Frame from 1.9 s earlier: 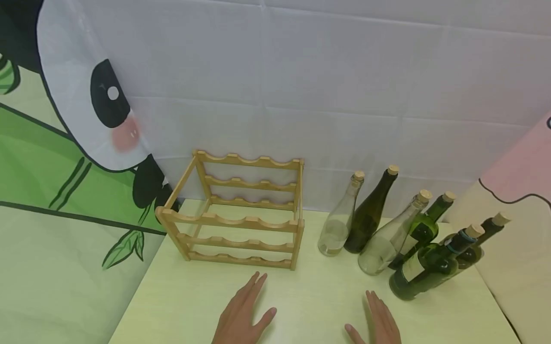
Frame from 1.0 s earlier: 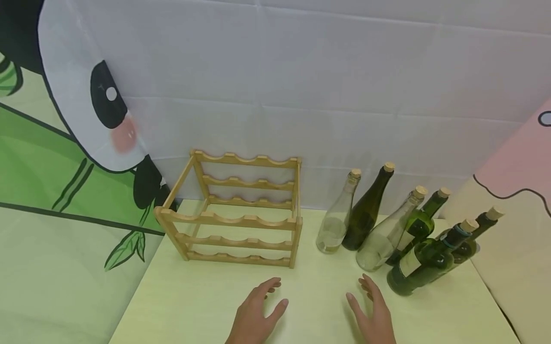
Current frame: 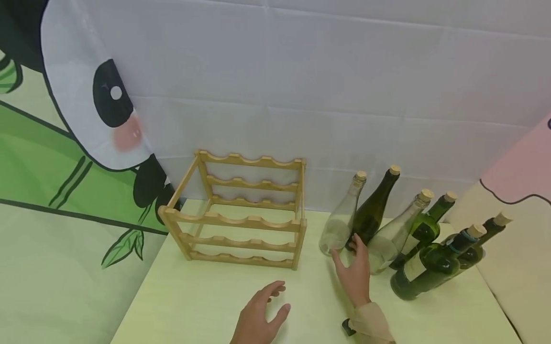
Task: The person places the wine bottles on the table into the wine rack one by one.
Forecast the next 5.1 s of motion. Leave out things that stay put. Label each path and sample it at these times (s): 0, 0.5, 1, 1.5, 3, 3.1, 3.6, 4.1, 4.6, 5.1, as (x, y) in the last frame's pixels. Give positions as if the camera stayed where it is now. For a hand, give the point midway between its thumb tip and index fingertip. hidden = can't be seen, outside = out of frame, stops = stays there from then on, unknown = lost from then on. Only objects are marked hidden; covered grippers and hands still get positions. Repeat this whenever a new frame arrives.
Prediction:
clear wine bottle with white label: (341, 220) (341, 220) (337, 221) (336, 220) (338, 242) (337, 245) (331, 259) (325, 266) (320, 273) (309, 283)
left hand: (280, 292) (278, 290) (274, 287) (274, 288) (274, 290) (272, 287) (257, 272) (253, 265) (256, 261) (277, 278)
right hand: (335, 241) (330, 232) (326, 233) (323, 233) (324, 251) (325, 253) (324, 260) (323, 267) (326, 270) (325, 273)

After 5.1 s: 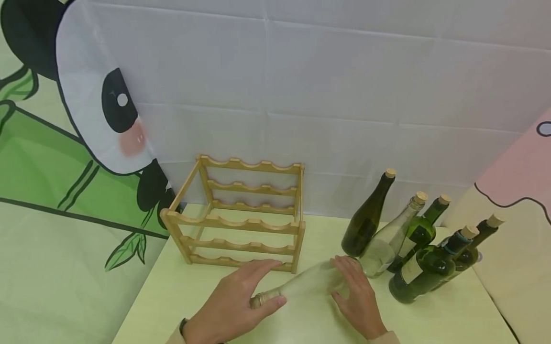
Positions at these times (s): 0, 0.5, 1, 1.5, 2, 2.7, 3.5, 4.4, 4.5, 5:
clear wine bottle with white label: (308, 284) (305, 287) (303, 289) (296, 294) (281, 296) (259, 293) (241, 291) (228, 278) stops
left hand: (276, 278) (276, 296) (278, 310) (263, 326) (248, 322) (221, 320) (202, 324) (189, 319) stops
right hand: (324, 275) (320, 278) (317, 280) (312, 285) (309, 280) (299, 270) (293, 263) (283, 258) stops

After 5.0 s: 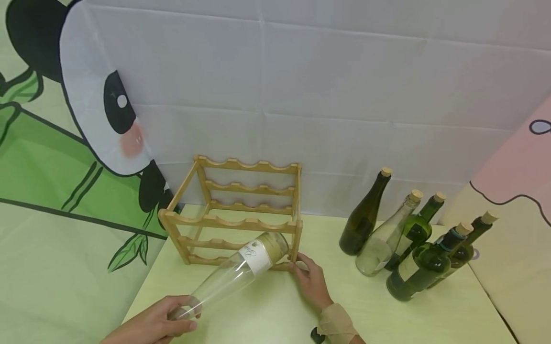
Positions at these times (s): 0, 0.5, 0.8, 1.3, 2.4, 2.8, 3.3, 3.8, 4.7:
clear wine bottle with white label: (229, 275) (239, 268) (240, 268) (249, 266) (264, 254) (269, 248) (272, 240) stops
left hand: (192, 318) (203, 310) (207, 310) (221, 311) (249, 302) (258, 294) (264, 283) (264, 283) (271, 275)

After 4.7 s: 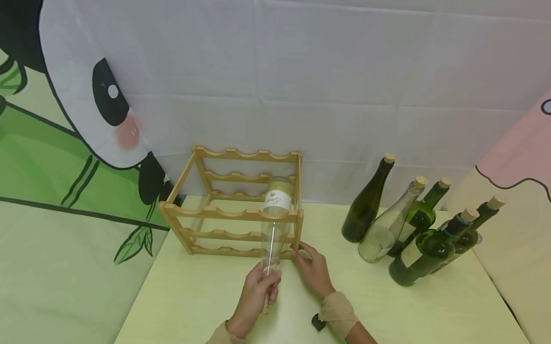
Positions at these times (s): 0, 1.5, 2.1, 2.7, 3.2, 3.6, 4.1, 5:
clear wine bottle with white label: (275, 227) (275, 214) stops
left hand: (274, 265) (275, 251) (271, 251) (273, 248) (272, 250) (272, 250) (274, 248) (255, 246)
right hand: (284, 246) (285, 246) (285, 247) (284, 247) (284, 247) (284, 247) (284, 247) (333, 260)

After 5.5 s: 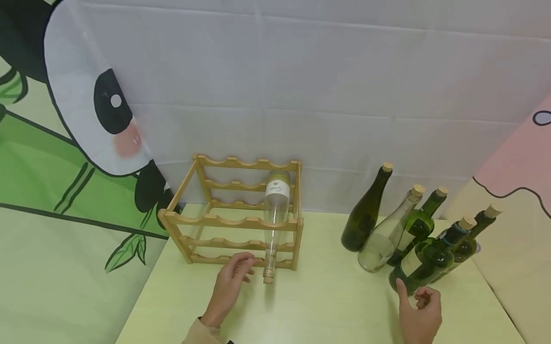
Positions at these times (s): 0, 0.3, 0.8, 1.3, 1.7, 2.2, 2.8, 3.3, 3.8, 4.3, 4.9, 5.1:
green wine bottle with dark label and teal neck band: (428, 259) (428, 259) (427, 260) (428, 259) (428, 261) (420, 268) (392, 269) (375, 270) (356, 280) (346, 281) (329, 284) (325, 283)
left hand: (246, 257) (240, 259) (229, 258) (230, 261) (232, 261) (233, 262) (237, 262) (244, 263) (250, 262) (250, 261) (268, 278) (275, 285)
right hand: (398, 284) (411, 283) (406, 273) (403, 268) (403, 269) (393, 277) (369, 279) (353, 280) (348, 281) (346, 280) (340, 279) (338, 276)

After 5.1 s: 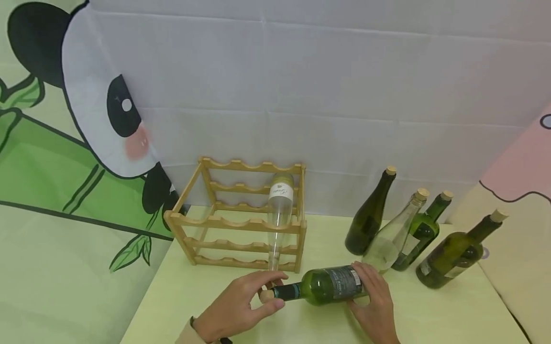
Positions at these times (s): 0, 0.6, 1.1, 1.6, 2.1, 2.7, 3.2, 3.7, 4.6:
green wine bottle with dark label and teal neck band: (327, 286) (317, 285) (310, 288) (302, 289) (292, 288) (268, 286) (248, 280) (231, 278) (202, 276)
left hand: (277, 287) (279, 292) (272, 301) (263, 305) (248, 305) (226, 306) (208, 303) (192, 303) (164, 305)
right hand: (341, 280) (336, 279) (331, 280) (327, 281) (344, 268) unknown

